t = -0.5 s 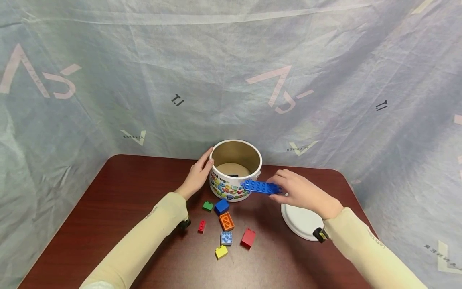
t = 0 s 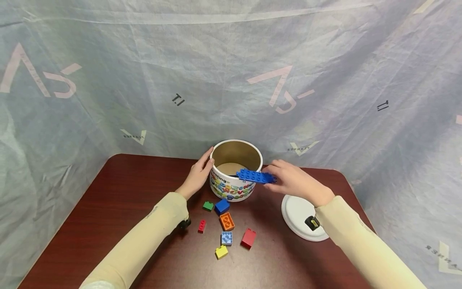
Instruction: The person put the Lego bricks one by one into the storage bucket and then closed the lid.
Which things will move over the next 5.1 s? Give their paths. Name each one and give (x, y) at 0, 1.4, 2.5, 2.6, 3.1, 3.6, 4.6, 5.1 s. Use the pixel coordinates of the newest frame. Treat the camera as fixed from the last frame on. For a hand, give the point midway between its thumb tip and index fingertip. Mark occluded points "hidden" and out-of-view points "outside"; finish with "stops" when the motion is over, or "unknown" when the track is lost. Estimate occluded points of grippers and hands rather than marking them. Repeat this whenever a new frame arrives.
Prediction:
long blue Lego plate: (256, 177) (240, 158) (238, 170) stops
right hand: (265, 182) (247, 162) (244, 161) (245, 162) (251, 170) (256, 189) (255, 227) (252, 237)

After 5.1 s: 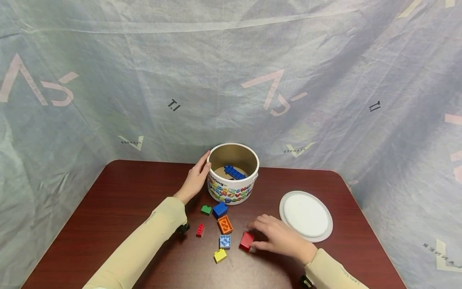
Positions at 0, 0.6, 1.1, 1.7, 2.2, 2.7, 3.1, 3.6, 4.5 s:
large red square Lego brick: (247, 241) (247, 241) (248, 240) (250, 239) (250, 229) (247, 218) (245, 208) (242, 195) (239, 173)
right hand: (249, 239) (247, 242) (249, 242) (251, 240) (252, 231) (248, 220) (246, 209) (242, 195) (240, 175)

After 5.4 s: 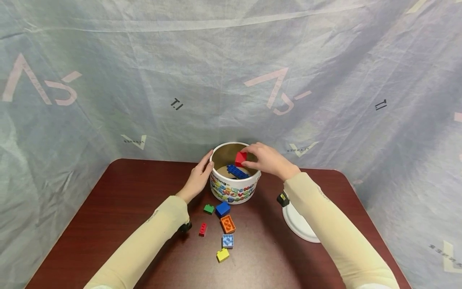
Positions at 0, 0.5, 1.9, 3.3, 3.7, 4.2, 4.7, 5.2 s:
large red square Lego brick: (241, 159) (237, 159) (223, 173) stops
right hand: (242, 160) (238, 159) (241, 170) (242, 217) (238, 231) (234, 238) (232, 240) (229, 241)

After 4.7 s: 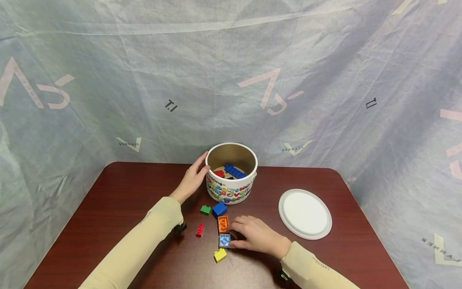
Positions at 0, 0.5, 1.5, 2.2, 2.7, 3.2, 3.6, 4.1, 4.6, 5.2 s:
light blue square Lego brick: (224, 240) (223, 240) (230, 235) (239, 206) (239, 183) (237, 171) (235, 163) (233, 161) (230, 172) hidden
right hand: (228, 240) (226, 241) (233, 236) (241, 206) (241, 185) (239, 171) (237, 164) (234, 161) (233, 160) (235, 164)

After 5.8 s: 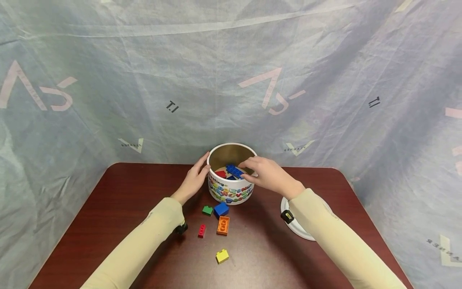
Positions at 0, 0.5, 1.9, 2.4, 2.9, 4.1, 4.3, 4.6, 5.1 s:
right hand: (241, 174) (244, 184) (233, 239) (228, 248) (225, 252) (224, 256) stops

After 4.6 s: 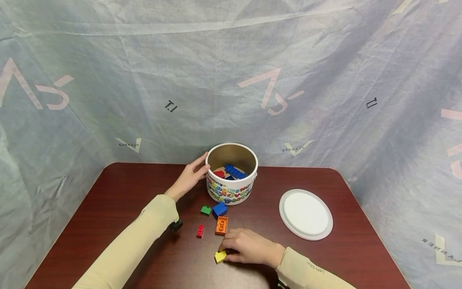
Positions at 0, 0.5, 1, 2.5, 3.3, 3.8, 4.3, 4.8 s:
yellow Lego brick: (220, 256) (221, 256) (223, 255) (232, 230) (235, 192) (238, 166) (236, 160) (234, 160)
right hand: (222, 257) (222, 256) (224, 256) (234, 232) (237, 194) (240, 169) (238, 163) (237, 163)

